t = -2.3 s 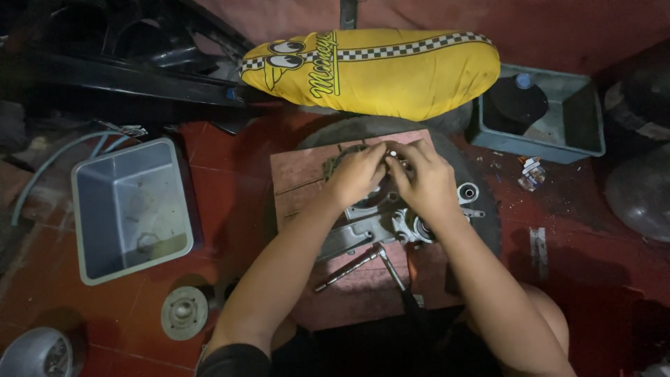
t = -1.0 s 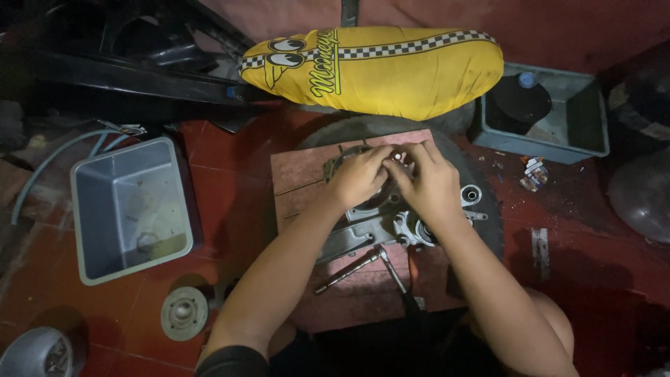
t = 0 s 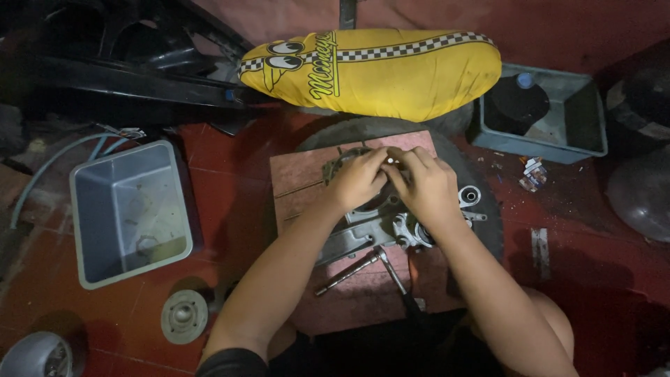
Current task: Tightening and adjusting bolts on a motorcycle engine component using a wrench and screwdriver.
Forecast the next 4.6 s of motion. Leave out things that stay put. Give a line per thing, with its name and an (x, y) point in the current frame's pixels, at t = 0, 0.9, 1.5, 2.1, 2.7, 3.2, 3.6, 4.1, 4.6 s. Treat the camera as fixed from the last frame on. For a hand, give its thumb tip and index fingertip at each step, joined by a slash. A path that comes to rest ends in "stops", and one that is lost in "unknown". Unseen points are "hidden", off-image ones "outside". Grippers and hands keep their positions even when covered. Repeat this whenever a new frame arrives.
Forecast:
right hand: (389, 170)/(391, 156) (389, 167)/(390, 154) (389, 165)/(392, 156) (388, 166)/(402, 161) (393, 168)/(396, 156) (393, 168)/(398, 155) (392, 169)/(393, 157) (389, 169)/(397, 157) (391, 166)/(404, 164)

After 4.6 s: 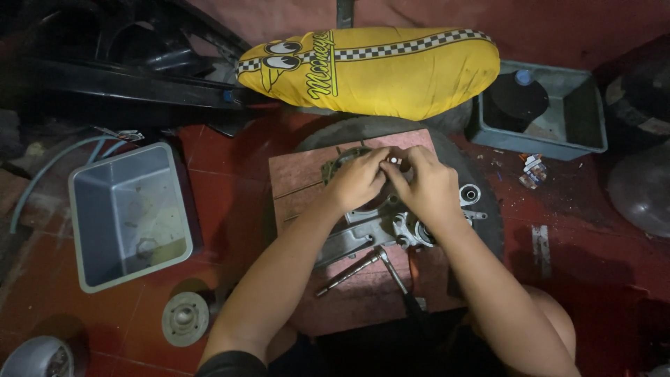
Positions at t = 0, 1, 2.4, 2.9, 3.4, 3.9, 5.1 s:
right hand: (389, 165)/(401, 164) (389, 168)/(393, 155) (386, 165)/(404, 161) (388, 168)/(392, 157) (387, 170)/(395, 160) (387, 169)/(387, 157) (386, 168)/(400, 164)

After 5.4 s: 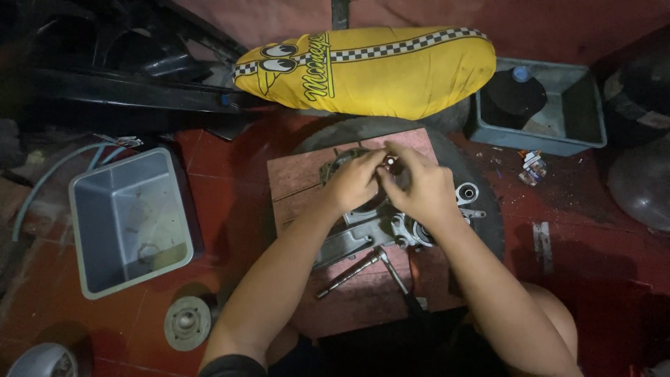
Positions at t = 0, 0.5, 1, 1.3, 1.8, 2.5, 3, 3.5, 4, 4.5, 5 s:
long bolt with shiny tip: (390, 161) (390, 160) (392, 162) (390, 159) (416, 142) (384, 158) (382, 159) (376, 163) (379, 161) stops
left hand: (374, 171)/(390, 155) (377, 171)/(388, 153) (378, 172)/(390, 153) (381, 168)/(389, 157) (361, 143)/(369, 132) (371, 161)/(375, 150) (368, 161)/(375, 151) (372, 171)/(375, 166) (371, 168)/(378, 155) stops
right hand: (379, 171)/(386, 152) (386, 168)/(392, 155) (388, 169)/(394, 158) (386, 167)/(385, 154) (413, 142)/(423, 135) (382, 166)/(379, 154) (384, 169)/(379, 156) (382, 169)/(377, 160) (377, 167)/(384, 157) stops

